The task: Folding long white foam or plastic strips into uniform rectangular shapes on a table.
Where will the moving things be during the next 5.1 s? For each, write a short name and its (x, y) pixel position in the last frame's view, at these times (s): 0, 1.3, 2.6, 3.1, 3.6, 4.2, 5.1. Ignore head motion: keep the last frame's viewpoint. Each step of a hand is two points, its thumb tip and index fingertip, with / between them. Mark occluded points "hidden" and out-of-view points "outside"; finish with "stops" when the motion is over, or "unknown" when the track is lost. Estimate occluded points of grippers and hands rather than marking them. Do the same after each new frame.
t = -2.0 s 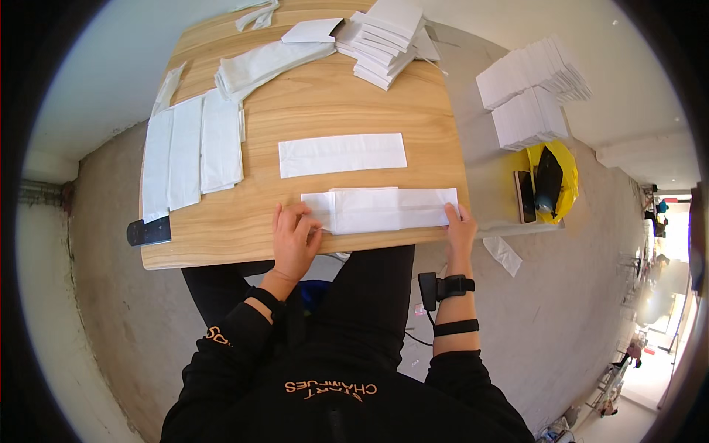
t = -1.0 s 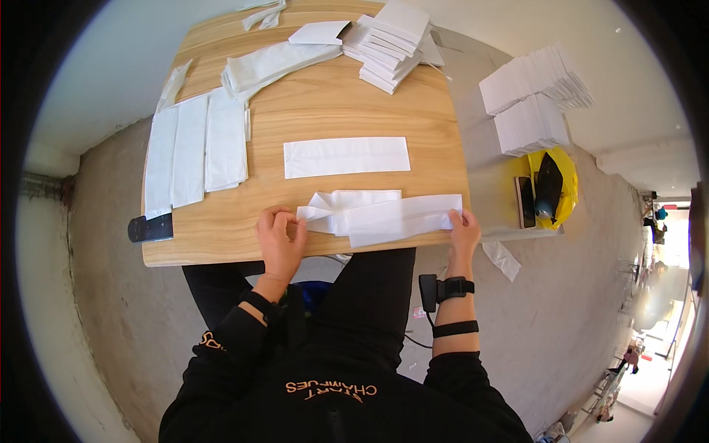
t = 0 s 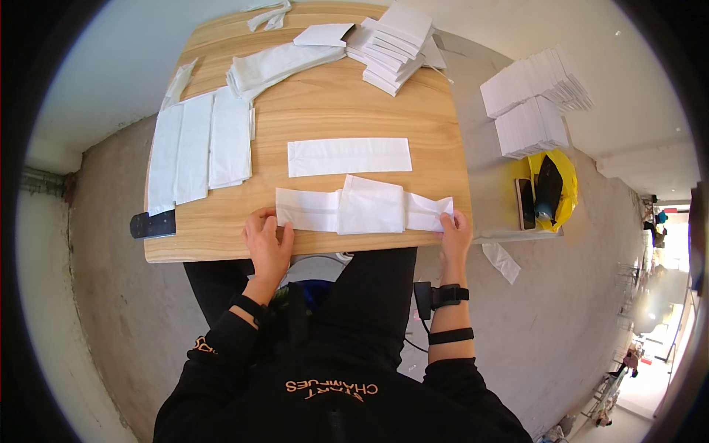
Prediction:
long white plastic strip: (369, 208) (368, 214) (368, 212) (364, 212) (353, 211) (381, 199) (378, 209)
left hand: (289, 226)/(279, 223) (343, 252)/(342, 210) (347, 258)/(350, 218) (332, 243)/(327, 205) (287, 217)/(278, 213) (377, 230)/(371, 192) (357, 247)/(351, 199)
right hand: (445, 215)/(446, 210) (446, 215)/(446, 205) (450, 214)/(455, 211) (394, 208)/(399, 193) (361, 224)/(365, 200) (378, 203)/(375, 201) (387, 209)/(402, 194)

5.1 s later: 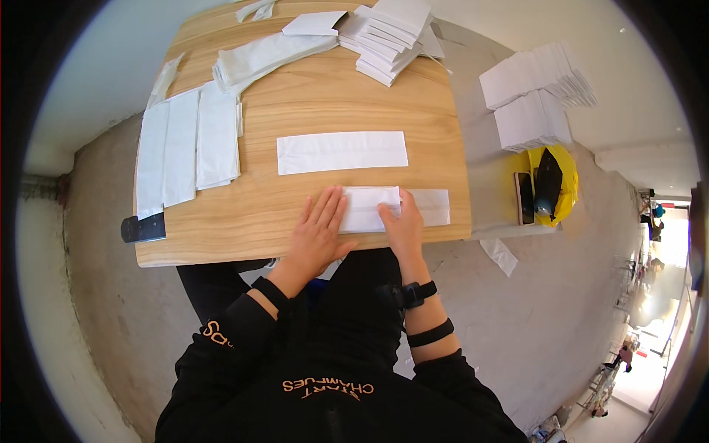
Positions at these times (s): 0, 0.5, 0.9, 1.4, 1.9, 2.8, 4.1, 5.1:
long white plastic strip: (372, 208) (374, 208) (429, 207) stops
long white plastic strip: (342, 151) (342, 151) (342, 151) (342, 153) (342, 150) (283, 169) (287, 186) (280, 226)
right hand: (382, 205)/(398, 189) (395, 221)/(396, 202) (410, 182)/(414, 170) (404, 164)/(406, 166) (406, 149)/(408, 148) (300, 200)/(302, 187) (318, 221)/(320, 202) (391, 224)/(395, 214)

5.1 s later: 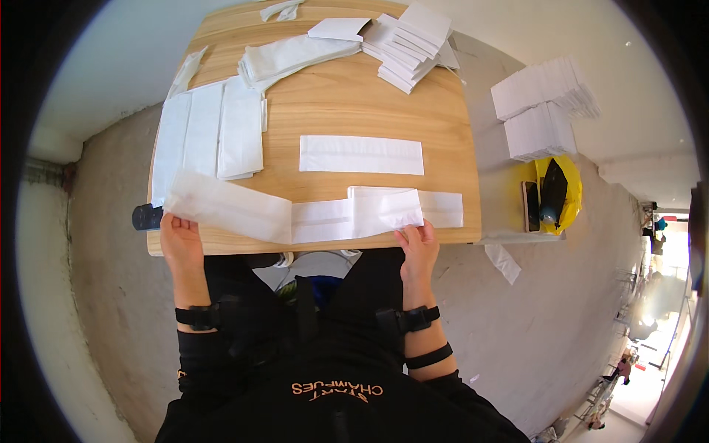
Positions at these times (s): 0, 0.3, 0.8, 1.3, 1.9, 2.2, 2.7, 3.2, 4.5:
long white plastic strip: (442, 208) (442, 208) (442, 208) (442, 208) (442, 208) (442, 208) (442, 208) (443, 205) (389, 205)
long white plastic strip: (299, 220) (306, 212) (318, 209) (319, 208) (293, 207) (309, 207) stops
left hand: (167, 210)/(174, 198) (193, 214)/(162, 205) (322, 261)/(317, 214) (315, 261)/(312, 212) (342, 259)/(338, 205) (375, 253)/(373, 198) (371, 254)/(372, 200) unknown
right hand: (407, 224)/(411, 215) (410, 223)/(414, 215) (414, 215)/(418, 215) (411, 220)/(421, 212) (399, 219)/(406, 202) (400, 219)/(407, 201) (444, 222)/(476, 217) (455, 212)/(456, 209) (407, 215)/(413, 200)

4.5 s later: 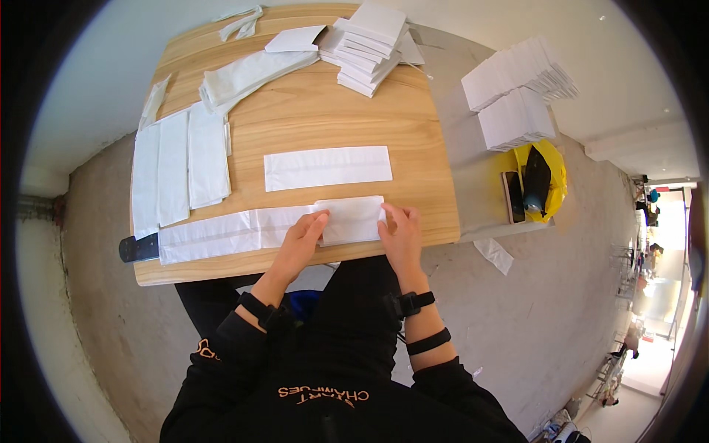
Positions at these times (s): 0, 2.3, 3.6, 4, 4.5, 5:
long white plastic strip: (271, 227) (329, 208) (364, 220) (362, 218) (374, 211) (374, 212)
left hand: (323, 217)/(328, 217) (307, 253)/(265, 209) (305, 243)/(305, 237) (306, 243)/(305, 236) (306, 242)/(306, 236) (285, 238)/(281, 234)
right hand: (380, 223)/(384, 207) (355, 203)/(362, 186) (431, 216)/(437, 208) (437, 217)/(450, 205) (338, 225)/(334, 213) (336, 228)/(332, 212)

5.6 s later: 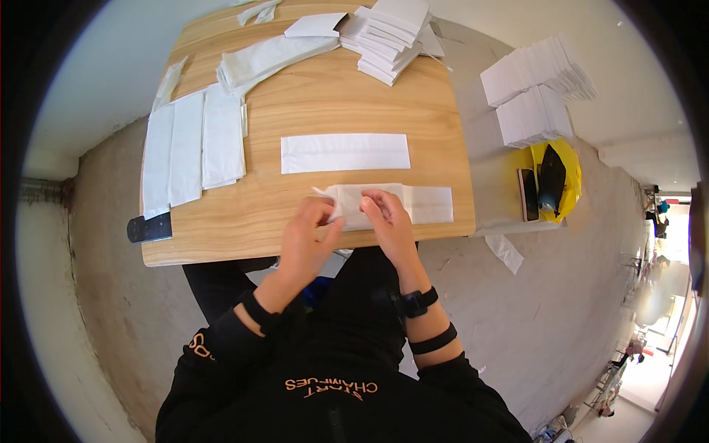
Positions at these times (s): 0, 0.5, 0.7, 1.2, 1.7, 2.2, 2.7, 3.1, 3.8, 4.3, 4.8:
long white plastic strip: (346, 152) (346, 152) (346, 152) (346, 152) (346, 152) (343, 153) (344, 155) (341, 154) (295, 195) (261, 201) (259, 203)
left hand: (337, 222)/(329, 214) (359, 251)/(365, 224) (347, 240)/(347, 202) (355, 244)/(346, 197) unknown
right hand: (360, 206)/(364, 192) (383, 203)/(392, 191) (385, 203)/(395, 191) (393, 207)/(403, 193) (398, 213)/(399, 198) (411, 167)/(410, 165) (407, 172)/(407, 169) (404, 159)/(407, 159) (338, 181)/(346, 166) (330, 198)/(330, 188) (319, 208)/(321, 196)

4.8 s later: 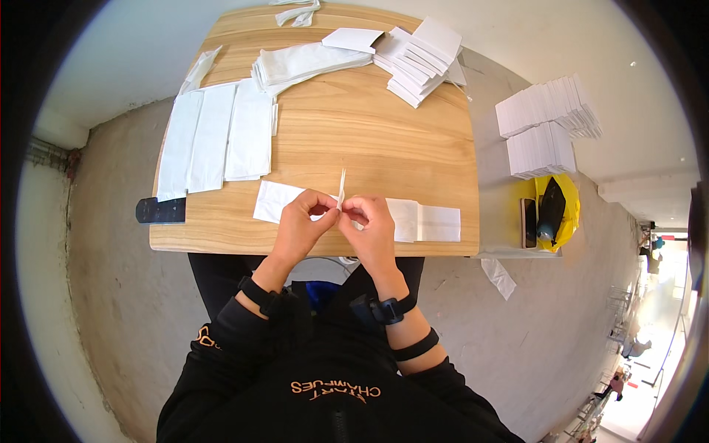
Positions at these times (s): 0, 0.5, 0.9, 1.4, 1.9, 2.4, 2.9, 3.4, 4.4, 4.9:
long white plastic strip: (281, 202) (326, 201) (304, 194) (337, 177) (340, 178) (339, 179) (339, 180) (340, 179) (343, 207) (342, 213)
left hand: (335, 211)/(333, 206) (317, 199)/(314, 199) (270, 181)/(269, 179) (311, 187)/(310, 184) (332, 199)/(330, 195) (334, 201)/(331, 198) (335, 204)/(333, 200) (338, 209)/(335, 203) (308, 208)/(310, 206) (261, 214)/(265, 211)
right hand: (342, 214)/(345, 203) (348, 201)/(350, 197) (375, 165)/(372, 161) (332, 202)/(340, 184) (354, 198)/(356, 193) (347, 204)/(352, 195) (347, 205)/(350, 201) (346, 209)/(350, 204) (387, 219)/(388, 211) (412, 233)/(412, 231)

